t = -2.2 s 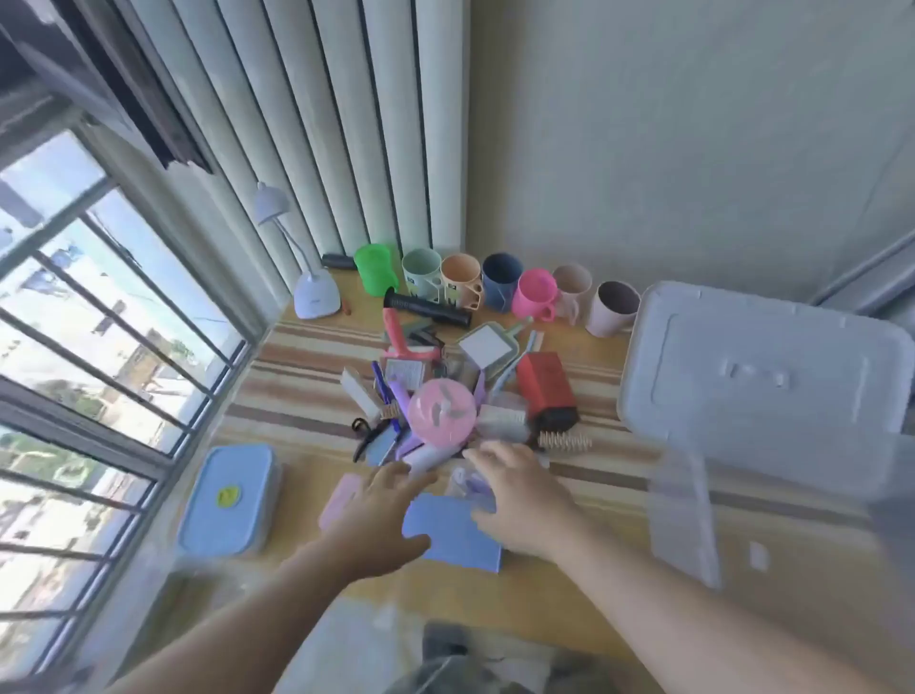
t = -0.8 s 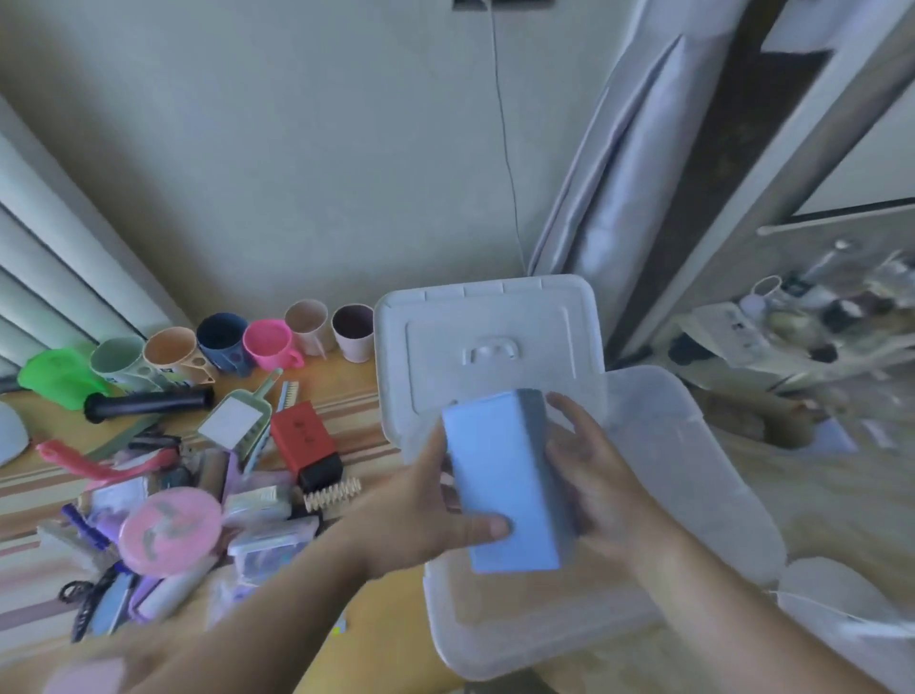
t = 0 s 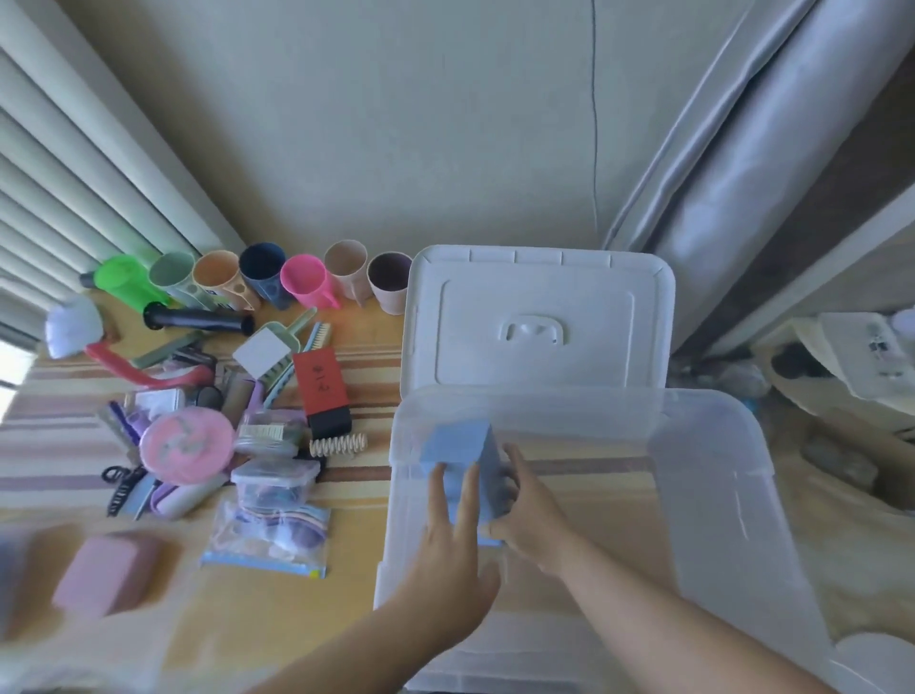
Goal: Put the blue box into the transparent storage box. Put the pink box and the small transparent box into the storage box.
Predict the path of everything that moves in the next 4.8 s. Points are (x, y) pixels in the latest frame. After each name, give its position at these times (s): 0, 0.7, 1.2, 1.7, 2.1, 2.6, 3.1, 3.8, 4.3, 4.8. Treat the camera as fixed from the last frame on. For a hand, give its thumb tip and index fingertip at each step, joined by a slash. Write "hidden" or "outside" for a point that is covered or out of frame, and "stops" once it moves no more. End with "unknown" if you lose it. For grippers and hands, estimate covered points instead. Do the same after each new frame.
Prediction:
pink square box: (106, 574) (106, 574) (106, 574) (106, 574) (126, 563) (153, 543) (411, 485) (497, 520) (566, 494) (521, 462)
small transparent box of colorful items: (274, 482) (274, 482) (274, 482) (292, 498) (297, 510) (301, 502) (558, 466) (514, 465) hidden hidden
left hand: (494, 559)/(476, 466) (474, 545)/(476, 475) (269, 500)/(284, 466) (223, 536)/(237, 511) (126, 571)/(132, 522) (125, 595)/(131, 504) (393, 549)/(400, 424) (483, 575)/(506, 471) (536, 533)/(576, 438) (464, 515)/(476, 462)
right hand: (479, 531)/(496, 448) (493, 504)/(478, 448) (380, 462)/(362, 446) (272, 535)/(273, 503) (261, 548)/(277, 467) (242, 550)/(277, 457) (513, 526)/(568, 441) (533, 501)/(532, 446) (563, 539)/(575, 429) (529, 496)/(549, 425)

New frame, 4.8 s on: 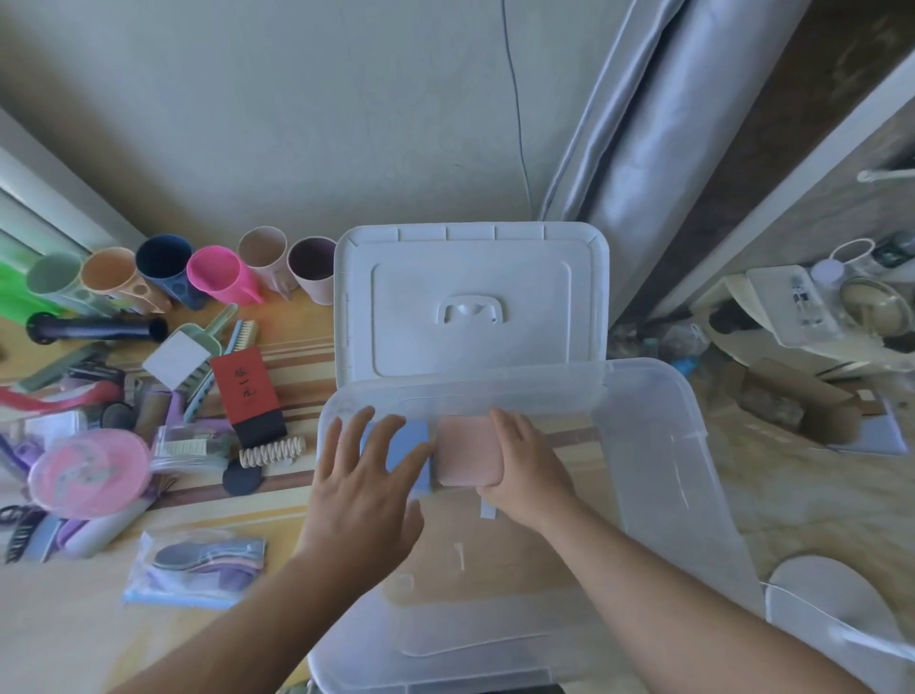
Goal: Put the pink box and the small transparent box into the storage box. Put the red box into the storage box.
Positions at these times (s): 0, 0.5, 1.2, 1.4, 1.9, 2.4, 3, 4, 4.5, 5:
red box with black end: (249, 396) (249, 396) (237, 389) (260, 389) (213, 402) (193, 469) (447, 510) (448, 486) (434, 497) (400, 528)
left hand: (404, 516)/(414, 458) (398, 525)/(399, 468) (92, 514)/(73, 445) (88, 516)/(73, 442) (116, 513)/(86, 430) (120, 554)/(77, 449) (442, 617)/(406, 510) (378, 445)/(382, 403) (408, 565)/(406, 465) (374, 560)/(368, 518)
right hand: (478, 483)/(493, 408) (461, 487)/(474, 422) (200, 432)/(239, 359) (229, 435)/(267, 372) (184, 454)/(215, 375) (234, 513)/(230, 397) (463, 507)/(451, 456) (457, 515)/(451, 453) (437, 527)/(443, 454) (409, 558)/(409, 518)

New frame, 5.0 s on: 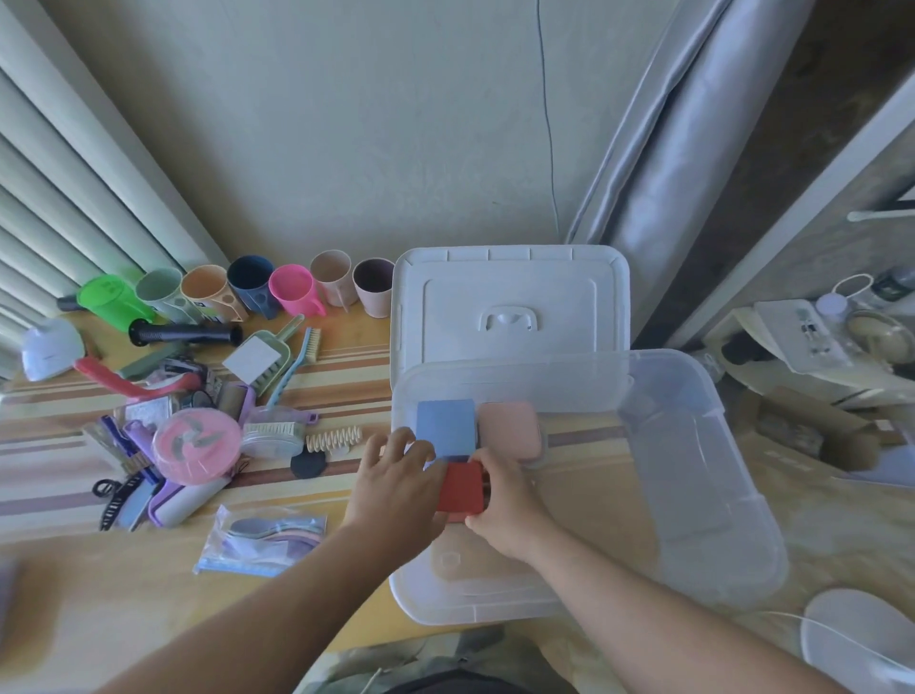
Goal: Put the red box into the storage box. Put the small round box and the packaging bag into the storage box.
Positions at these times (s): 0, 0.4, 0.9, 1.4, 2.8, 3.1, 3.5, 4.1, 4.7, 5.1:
small round clear box: (272, 439) (272, 439) (272, 439) (271, 438) (298, 475) (325, 481) (451, 428) (526, 509) (510, 509) (505, 495)
clear zip bag of spoons: (263, 541) (263, 541) (263, 541) (263, 541) (263, 541) (282, 545) (313, 423) (494, 448) (496, 471) (517, 542)
left hand: (440, 510)/(432, 478) (430, 509)/(426, 480) (434, 519)/(439, 487) (293, 480)/(304, 444) (252, 536)/(235, 448) (266, 560)/(287, 517) (306, 451)/(300, 419) (498, 479)/(488, 460) (501, 505)/(489, 469) (492, 563)/(518, 514)
right hand: (467, 516)/(468, 480) (461, 516)/(470, 479) (438, 538)/(438, 509) (430, 440)/(415, 435) (261, 515)/(278, 415) (303, 522)/(300, 422) (420, 480)/(464, 365) (549, 550)/(527, 473) (532, 518)/(518, 493) (519, 564)/(504, 518)

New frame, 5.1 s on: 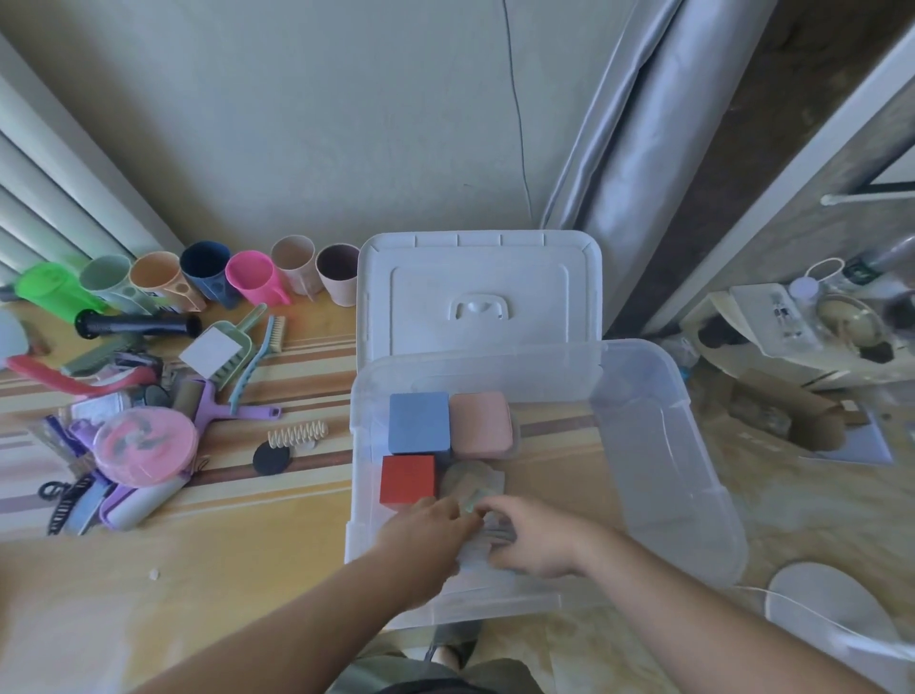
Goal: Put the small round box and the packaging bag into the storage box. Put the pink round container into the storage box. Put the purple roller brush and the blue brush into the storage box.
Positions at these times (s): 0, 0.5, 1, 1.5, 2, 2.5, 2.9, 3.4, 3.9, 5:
clear zip bag of spoons: (485, 535) (487, 550) (470, 553) (470, 553) (470, 553) (470, 553) (470, 553) hidden hidden hidden
pink round container: (144, 445) (144, 445) (144, 445) (144, 445) (144, 448) (331, 384) (549, 462) (554, 520) stops
purple lint roller with white roll: (130, 499) (130, 499) (130, 499) (130, 499) (130, 499) (130, 499) (130, 499) (130, 499) (130, 499) (172, 485)
left hand: (455, 560)/(483, 510) (470, 559)/(475, 543) (390, 471)/(414, 458) (117, 491)/(67, 443) (130, 493)/(108, 425) (302, 447)/(282, 324) (552, 506)/(562, 441) (536, 532)/(536, 474) (532, 492)/(548, 468) (161, 499)/(161, 472)
right hand: (482, 562)/(468, 514) (495, 553)/(486, 556) (426, 470)/(412, 467) (178, 476)/(177, 420) (114, 488)/(156, 406) (297, 450)/(354, 328) (542, 517)/(555, 432) (579, 554)/(547, 482) (546, 484)/(531, 439) (216, 447)/(224, 413)

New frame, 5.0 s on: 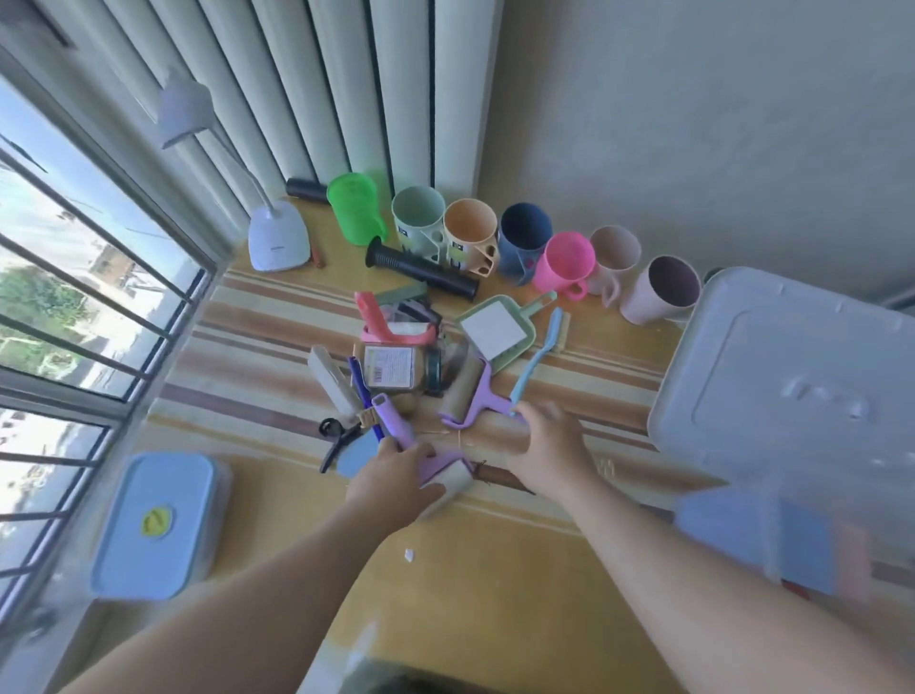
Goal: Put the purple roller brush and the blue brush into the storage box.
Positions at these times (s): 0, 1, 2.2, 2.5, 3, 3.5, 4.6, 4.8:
purple lint roller with white roll: (427, 461) (501, 465) (826, 569) (851, 577) (830, 588) (657, 627) (660, 597) (661, 596)
blue brush: (539, 353) (594, 379) (748, 682) outside stops
left hand: (442, 487)/(432, 450) (486, 454)/(475, 419) outside outside outside (821, 692)/(865, 692) outside/(756, 682) outside/(758, 687)
right hand: (508, 454)/(511, 413) (607, 437)/(608, 404) outside/(821, 691) outside outside (798, 692)/(772, 680) (817, 682)/(811, 671) (813, 684)/(813, 674)

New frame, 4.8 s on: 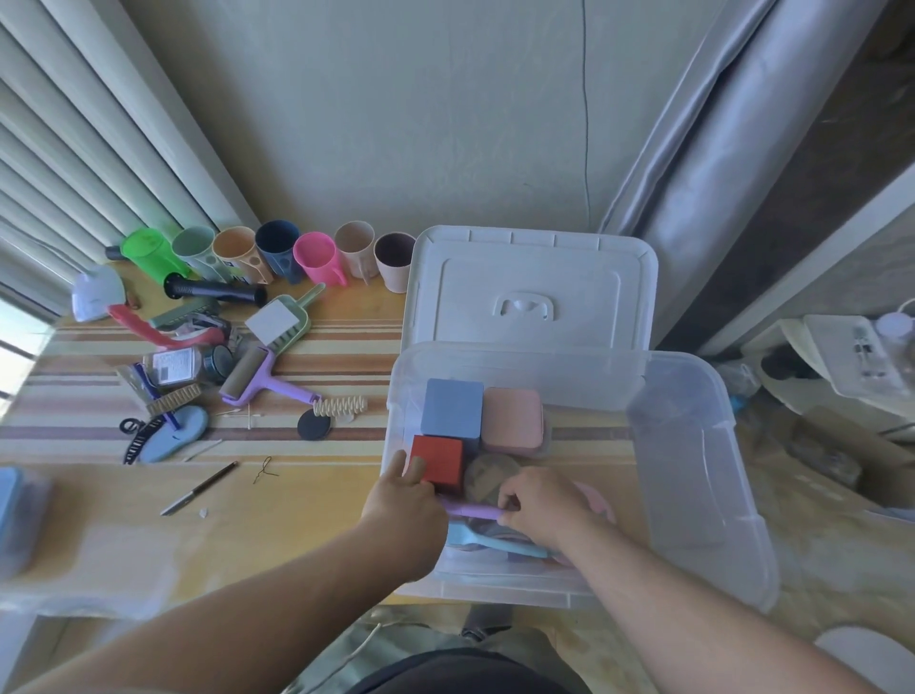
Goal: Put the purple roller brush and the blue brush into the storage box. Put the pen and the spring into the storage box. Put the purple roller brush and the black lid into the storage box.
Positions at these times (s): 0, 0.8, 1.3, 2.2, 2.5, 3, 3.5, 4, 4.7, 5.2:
purple lint roller with white roll: (465, 509) hidden hidden (472, 527) (472, 527) (472, 527) (472, 527) (472, 527) (472, 527) hidden
black pen: (200, 488) (206, 486) (209, 485) (500, 403) (547, 437) (522, 454) (619, 451) hidden hidden hidden
cream spiral spring: (340, 406) (341, 413) (341, 418) (605, 440) (572, 457) (540, 475) (543, 474) (547, 474) (547, 474) hidden
left hand: (421, 524)/(423, 517) (212, 482)/(224, 456) (191, 497)/(184, 493) (467, 433)/(468, 423) (525, 460)/(524, 456) (511, 474)/(506, 473) (611, 498)/(599, 477) (530, 523)/(545, 499) (362, 429)/(377, 415) (204, 474)/(218, 457)
right hand: (496, 515)/(499, 508) (304, 421)/(283, 403) (341, 424)/(335, 404) (584, 443)/(600, 427) (576, 470)/(569, 444) (567, 475)/(537, 460) (617, 461)/(613, 467) (638, 476)/(637, 482) (478, 379)/(483, 370) (290, 419)/(296, 404)

